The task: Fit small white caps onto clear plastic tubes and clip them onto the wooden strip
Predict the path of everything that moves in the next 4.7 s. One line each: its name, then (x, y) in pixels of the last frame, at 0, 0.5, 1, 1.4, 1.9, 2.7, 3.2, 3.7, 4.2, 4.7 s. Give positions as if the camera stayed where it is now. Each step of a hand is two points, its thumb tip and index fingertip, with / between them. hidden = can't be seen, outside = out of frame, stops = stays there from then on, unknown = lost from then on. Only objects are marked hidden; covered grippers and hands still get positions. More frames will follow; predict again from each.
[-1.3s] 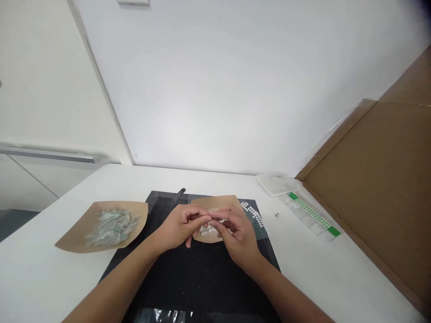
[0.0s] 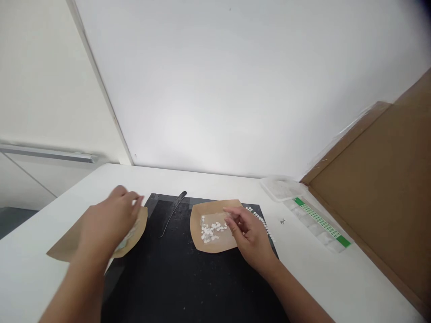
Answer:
black nail file: (173, 213) (173, 213) (173, 213) (180, 208) (177, 213) (219, 227) (228, 239) (225, 230) (219, 221) (217, 219)
thin clear plastic tube: (229, 212) (232, 218) (233, 219) (237, 214) (245, 210) hidden hidden hidden hidden hidden
left hand: (143, 198)/(139, 205) (172, 214)/(171, 215) (175, 212)/(169, 216) (169, 215)/(170, 218) (176, 213)/(171, 206) (202, 219)/(209, 209) (218, 230)/(223, 221) (217, 230)/(221, 225) (216, 228)/(219, 237) (214, 228)/(213, 249)
right hand: (228, 218)/(224, 210) (237, 218)/(226, 217) (235, 219)/(228, 216) (238, 217)/(234, 215) (246, 211)/(242, 209) (242, 219)/(240, 220) (237, 222)/(236, 226) (233, 222)/(235, 232) (229, 220)/(232, 232) (229, 217)/(233, 229)

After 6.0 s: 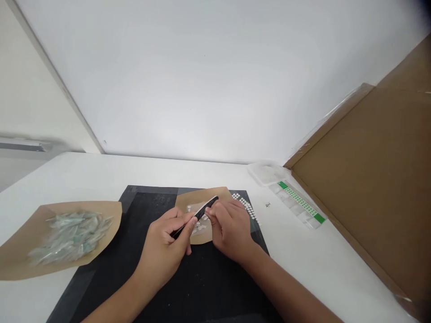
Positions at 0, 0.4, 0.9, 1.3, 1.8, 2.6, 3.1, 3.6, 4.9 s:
left hand: (198, 218)/(192, 247) (197, 217)/(191, 246) (197, 217)/(191, 246) (196, 216)/(190, 245) (195, 216)/(190, 245) (196, 217)/(188, 248) (194, 216)/(187, 245) (196, 218)/(190, 246) (197, 217)/(207, 207)
right hand: (213, 205)/(217, 218) (213, 206)/(216, 218) (211, 207)/(214, 219) (210, 207)/(213, 218) (207, 209)/(212, 223) (210, 207)/(214, 219) (210, 207)/(214, 219) (209, 207)/(213, 219) (214, 206)/(217, 208)

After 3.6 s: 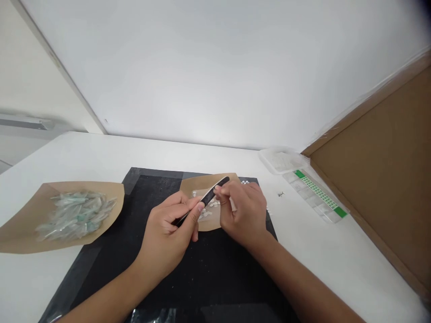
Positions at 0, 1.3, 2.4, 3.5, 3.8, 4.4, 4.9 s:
left hand: (201, 207)/(195, 237) (203, 207)/(214, 196) (206, 210)/(213, 195) (204, 209)/(213, 200) stops
right hand: (217, 195)/(221, 209) (223, 195)/(226, 197) (221, 204)/(222, 207) (217, 202)/(219, 212) (221, 198)/(222, 211) (218, 197)/(219, 211) (218, 196)/(218, 208)

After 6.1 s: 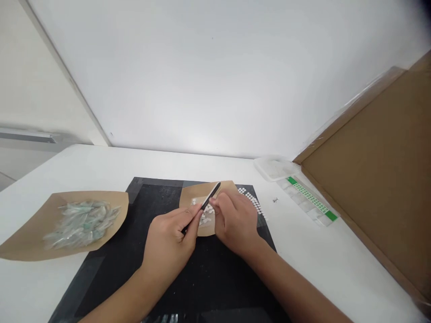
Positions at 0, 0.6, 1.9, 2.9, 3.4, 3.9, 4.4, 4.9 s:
black nail file: (203, 207) (207, 203) (200, 209) (202, 205) (194, 196) (181, 193) (197, 221) (209, 232)
left hand: (202, 212)/(208, 208) (206, 211)/(213, 204) (204, 211)/(205, 218) (203, 210)/(208, 209) (195, 202)/(196, 197) (191, 197)/(180, 191) (204, 220)/(195, 201) (216, 234)/(228, 228)
right hand: (216, 201)/(217, 213) (227, 202)/(228, 201) (216, 202)/(215, 213) (226, 196)/(227, 205) (233, 200)/(234, 207) (225, 215)/(225, 219) (233, 207)/(232, 210) (234, 205)/(235, 210)

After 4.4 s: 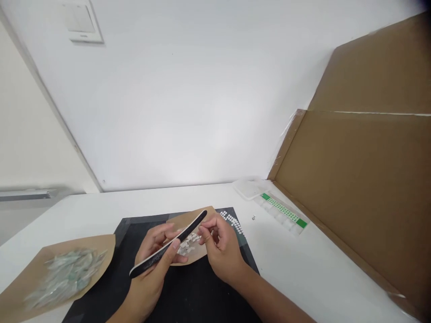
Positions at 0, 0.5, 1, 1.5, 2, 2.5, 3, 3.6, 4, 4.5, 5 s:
black nail file: (172, 245) (181, 252) (183, 254) (185, 252) (191, 251) (201, 259) (186, 253) (184, 242) (184, 245) (183, 249) (180, 250)
left hand: (177, 242)/(171, 227) (188, 254)/(196, 245) (186, 256)/(189, 255) (181, 264)/(196, 243) (180, 260)/(196, 249) (194, 248)/(188, 231) (191, 245)/(190, 232) (186, 243)/(192, 230) (188, 247)/(187, 269) (190, 245)/(191, 265) (185, 247)/(183, 269)
right hand: (203, 227)/(203, 230) (205, 226)/(206, 231) (204, 229)/(203, 229) (206, 227)/(205, 226) (207, 226)/(204, 227) (198, 234)/(194, 235) (197, 236)/(191, 239) (196, 238)/(194, 242) (197, 234)/(193, 239) (197, 230)/(196, 240) (198, 232)/(195, 243)

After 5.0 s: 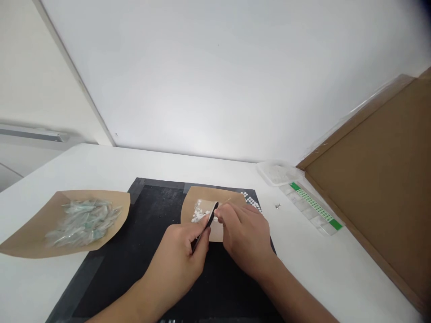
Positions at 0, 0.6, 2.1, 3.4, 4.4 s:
black nail file: (203, 230) (203, 229) (199, 224) (201, 219) (199, 220)
left hand: (210, 228)/(205, 250) (209, 226)/(207, 242) (205, 224)/(201, 244) (202, 224)/(203, 238) (204, 223)/(199, 244)
right hand: (225, 215)/(221, 225) (219, 218)/(217, 228) (218, 213)/(214, 222) stops

